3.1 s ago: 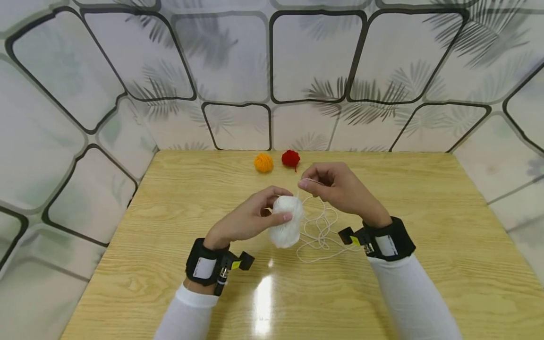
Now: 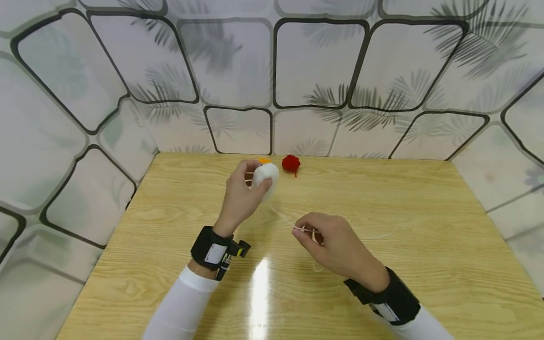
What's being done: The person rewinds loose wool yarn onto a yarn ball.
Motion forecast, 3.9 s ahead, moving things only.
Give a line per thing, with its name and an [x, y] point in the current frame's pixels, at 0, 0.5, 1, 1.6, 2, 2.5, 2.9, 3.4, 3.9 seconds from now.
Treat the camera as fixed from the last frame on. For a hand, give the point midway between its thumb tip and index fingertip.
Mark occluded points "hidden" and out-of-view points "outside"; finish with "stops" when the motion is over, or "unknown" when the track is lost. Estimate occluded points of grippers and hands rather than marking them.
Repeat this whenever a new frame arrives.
white yarn ball: [265, 180] [291, 235] [274, 194] [223, 160] [254, 242] [274, 233] [240, 152] [201, 148] [276, 262]
left hand: [267, 174] [295, 222] [266, 180] [222, 154] [264, 232] [264, 223] [229, 144] [200, 142] [283, 252]
right hand: [294, 232] [308, 191] [291, 219] [342, 225] [369, 189] [325, 183] [305, 225] [353, 233] [340, 182]

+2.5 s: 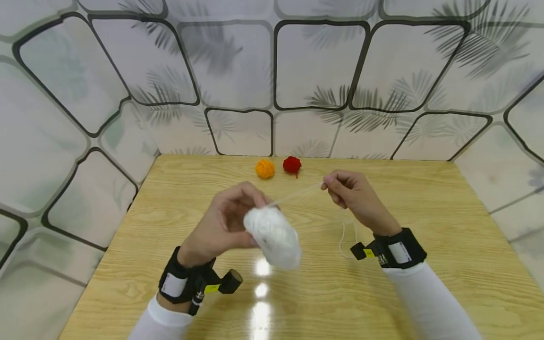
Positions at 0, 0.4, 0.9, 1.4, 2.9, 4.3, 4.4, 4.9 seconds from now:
white yarn ball: [274, 236] [240, 154] [202, 150] [276, 264] [279, 228] [269, 189] [275, 205] [269, 263]
left hand: [264, 225] [229, 146] [201, 144] [284, 255] [285, 213] [271, 184] [277, 198] [272, 247]
right hand: [325, 185] [306, 227] [354, 235] [341, 184] [313, 154] [301, 247] [308, 235] [325, 190]

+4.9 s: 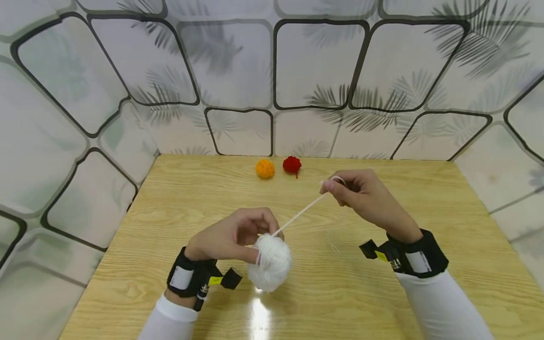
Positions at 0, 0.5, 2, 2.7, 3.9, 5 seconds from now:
white yarn ball: [269, 263] [221, 167] [294, 232] [272, 176] [288, 208] [294, 223]
left hand: [272, 247] [211, 157] [288, 220] [269, 169] [280, 199] [292, 210]
right hand: [325, 189] [325, 206] [298, 192] [288, 242] [294, 213] [298, 201]

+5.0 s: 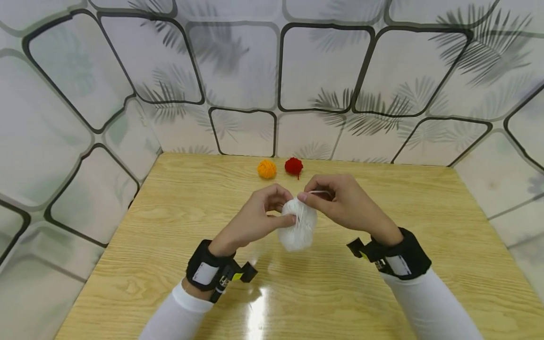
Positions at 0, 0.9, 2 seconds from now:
white yarn ball: [297, 224] [292, 200] hidden
left hand: [295, 211] [282, 193] unknown

